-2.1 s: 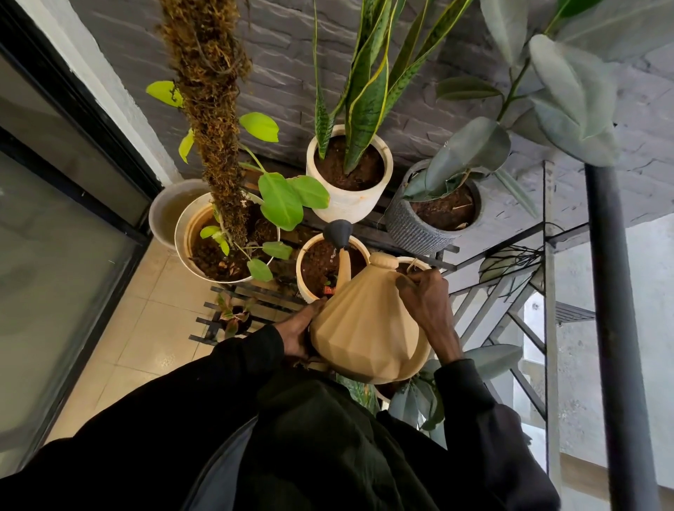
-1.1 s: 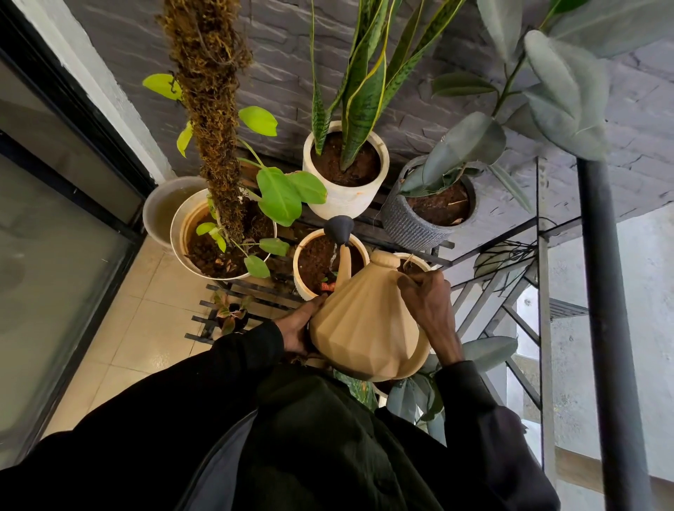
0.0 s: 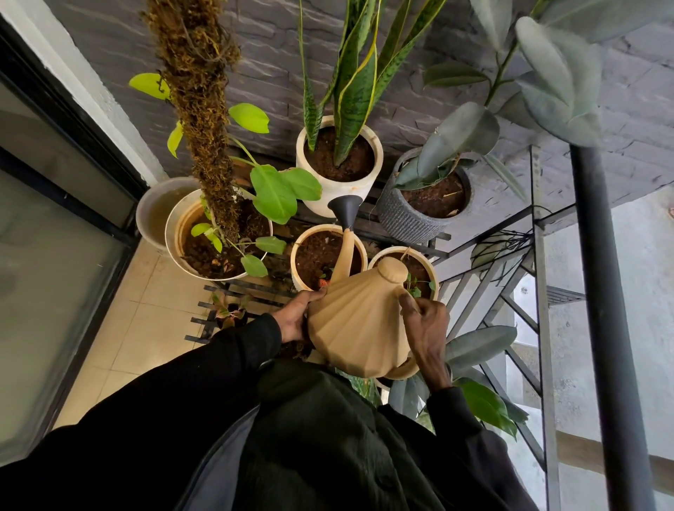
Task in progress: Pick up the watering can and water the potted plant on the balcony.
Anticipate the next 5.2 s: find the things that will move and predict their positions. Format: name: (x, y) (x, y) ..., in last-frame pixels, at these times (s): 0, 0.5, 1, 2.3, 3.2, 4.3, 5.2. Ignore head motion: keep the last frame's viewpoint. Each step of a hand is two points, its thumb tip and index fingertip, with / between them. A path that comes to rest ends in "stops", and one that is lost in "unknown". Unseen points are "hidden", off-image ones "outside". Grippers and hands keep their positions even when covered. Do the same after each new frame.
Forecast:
tan watering can with black nozzle: (360, 317) (358, 319) (353, 318) (359, 346) (272, 357) (213, 327) (216, 329)
left hand: (330, 290)/(328, 304) (328, 291)/(326, 304) (323, 289)/(323, 300) (324, 316)/(320, 320) (232, 336)/(243, 347) (178, 318)/(198, 339) (179, 323)/(199, 340)
right hand: (402, 290)/(413, 322) (402, 298)/(407, 329) (400, 303)/(402, 335) (412, 336)/(412, 363) (298, 326)/(315, 356) (213, 271)/(229, 281) (212, 272)/(234, 274)

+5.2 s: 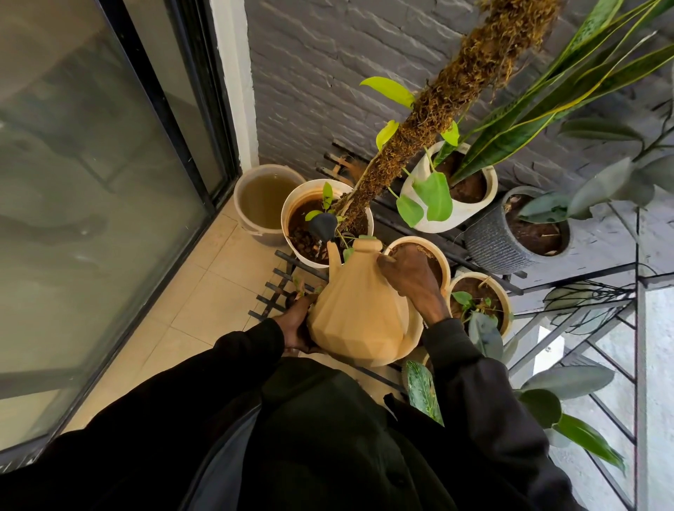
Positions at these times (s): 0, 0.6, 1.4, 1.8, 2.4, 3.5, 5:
tan watering can with black nozzle: (360, 306) (359, 303) (360, 306) (360, 308) (358, 311) (382, 377) (323, 373)
left hand: (323, 293)/(332, 313) (320, 290)/(326, 312) (319, 285)/(317, 299) (318, 285)/(314, 299) (317, 283)/(317, 296) (337, 348)/(335, 357) (292, 356)/(290, 372)
right hand: (380, 254)/(390, 260) (381, 258)/(389, 277) (396, 279)/(397, 302) (399, 286)/(399, 308) (398, 292)/(395, 303) (425, 359)/(431, 387) (340, 339)/(351, 362)

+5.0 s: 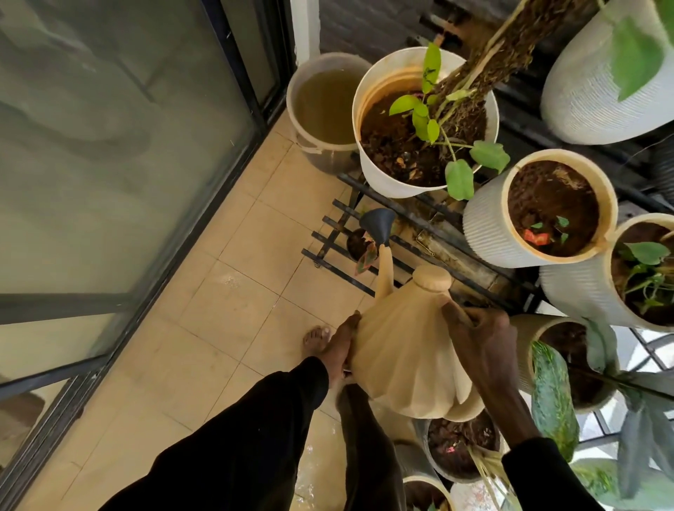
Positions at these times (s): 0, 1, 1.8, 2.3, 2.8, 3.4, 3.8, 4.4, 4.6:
tan watering can with black nozzle: (408, 347) (407, 346) (410, 343) (416, 347) (423, 361) (419, 370) (435, 393) (464, 452) (473, 456)
left hand: (359, 315)/(354, 334) (356, 311)/(336, 326) (359, 314)/(355, 332) (368, 311)/(357, 323) (367, 320)/(357, 329) (365, 328)/(360, 331) (382, 338)/(378, 342) (419, 375)/(395, 384) (424, 378)/(399, 389)
right hand: (445, 302)/(465, 342) (443, 300)/(461, 337) (447, 298)/(467, 337) (460, 316)/(464, 349) (483, 347)/(485, 383) (481, 367)/(472, 373) (507, 402)/(494, 420) (547, 454)/outside (561, 455)/outside

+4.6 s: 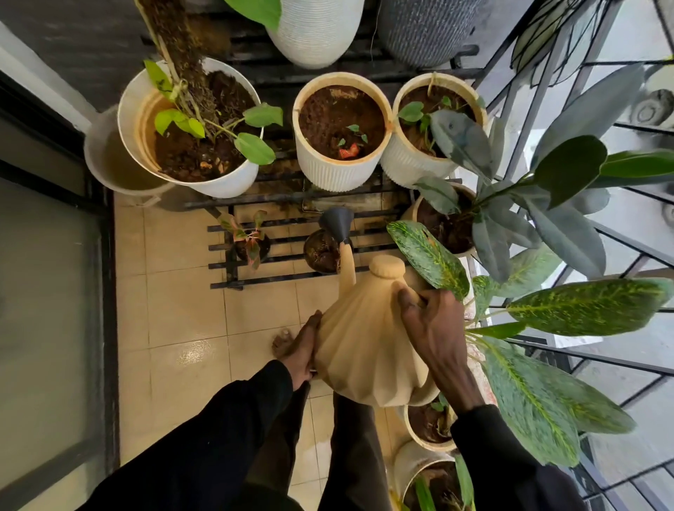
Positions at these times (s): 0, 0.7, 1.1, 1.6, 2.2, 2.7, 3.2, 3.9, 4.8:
tan watering can with black nozzle: (371, 334) (371, 328) (369, 332) (372, 339) (390, 353) (418, 361) (425, 370) (421, 382) outside
left hand: (319, 309)/(320, 331) (316, 309)/(318, 330) (317, 313)/(318, 332) (317, 314)/(318, 325) (332, 319)/(331, 325) (343, 318)/(348, 326) (346, 315)/(342, 320) (377, 295)/(377, 322) outside
right hand: (398, 289)/(424, 323) (398, 279)/(421, 311) (399, 285)/(418, 316) (412, 299)/(432, 338) (456, 334)/(447, 355) (497, 347)/(511, 397) (530, 369)/(516, 402) (500, 418)/(479, 442) outside

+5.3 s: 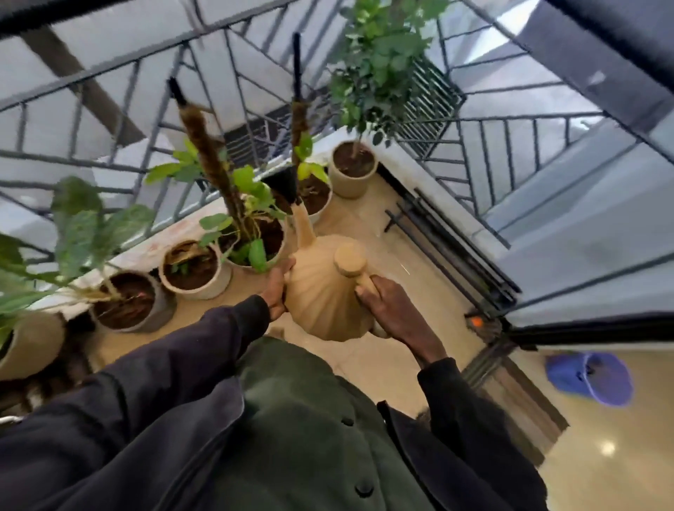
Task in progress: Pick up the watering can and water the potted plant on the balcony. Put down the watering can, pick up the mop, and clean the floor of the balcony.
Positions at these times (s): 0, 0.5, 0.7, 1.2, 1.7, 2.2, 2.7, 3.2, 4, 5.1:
tan watering can with black nozzle: (330, 283) (420, 256) (447, 246) (472, 235) (463, 244) (452, 243) (458, 239) stops
mop with grey and orange handle: (600, 278) (600, 278) (600, 278) (600, 278) (600, 278) (600, 278) (600, 278) (600, 278) (600, 278) (619, 298)
left hand: (297, 259)/(308, 270) (404, 222)/(405, 240) (432, 209)/(432, 229) (456, 208)/(445, 224) (447, 225)/(439, 238) (438, 232)/(432, 236) (444, 228)/(443, 232) (511, 189)/(510, 199) (655, 227)/(647, 232) (669, 287)/outside
right hand: (357, 285)/(353, 288) (460, 250)/(453, 253) (487, 235)/(481, 238) (516, 226)/(511, 227) (494, 239)/(492, 238) (475, 242)/(472, 242) (478, 248)/(481, 239) (550, 214)/(550, 208) outside outside

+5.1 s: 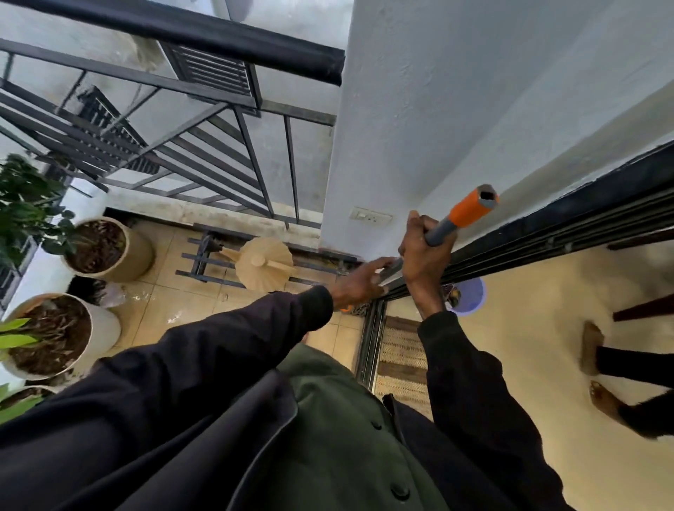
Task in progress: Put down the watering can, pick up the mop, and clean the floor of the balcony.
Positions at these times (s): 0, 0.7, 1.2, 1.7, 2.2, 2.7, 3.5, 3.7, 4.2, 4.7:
mop with grey and orange handle: (393, 269) (387, 280) (372, 284) (337, 290) (306, 294) (334, 297) (244, 314) (243, 312) (258, 311) (229, 310)
left hand: (384, 291)/(392, 262) (395, 318)/(397, 314) (358, 319)/(350, 316) (295, 316)/(295, 311) (260, 321)/(258, 314) (289, 318)/(291, 309) (179, 324)/(182, 321) (175, 329)/(180, 323) (190, 325)/(196, 320) (146, 323)/(153, 317)
right hand: (414, 209)/(414, 232) (419, 255)/(426, 291) (387, 255)/(387, 297) (278, 293)/(268, 331) (239, 280)/(236, 321) (208, 261)/(214, 302) (79, 375)/(106, 394) (70, 362)/(96, 373) (43, 356)/(64, 374) outside/(6, 401)

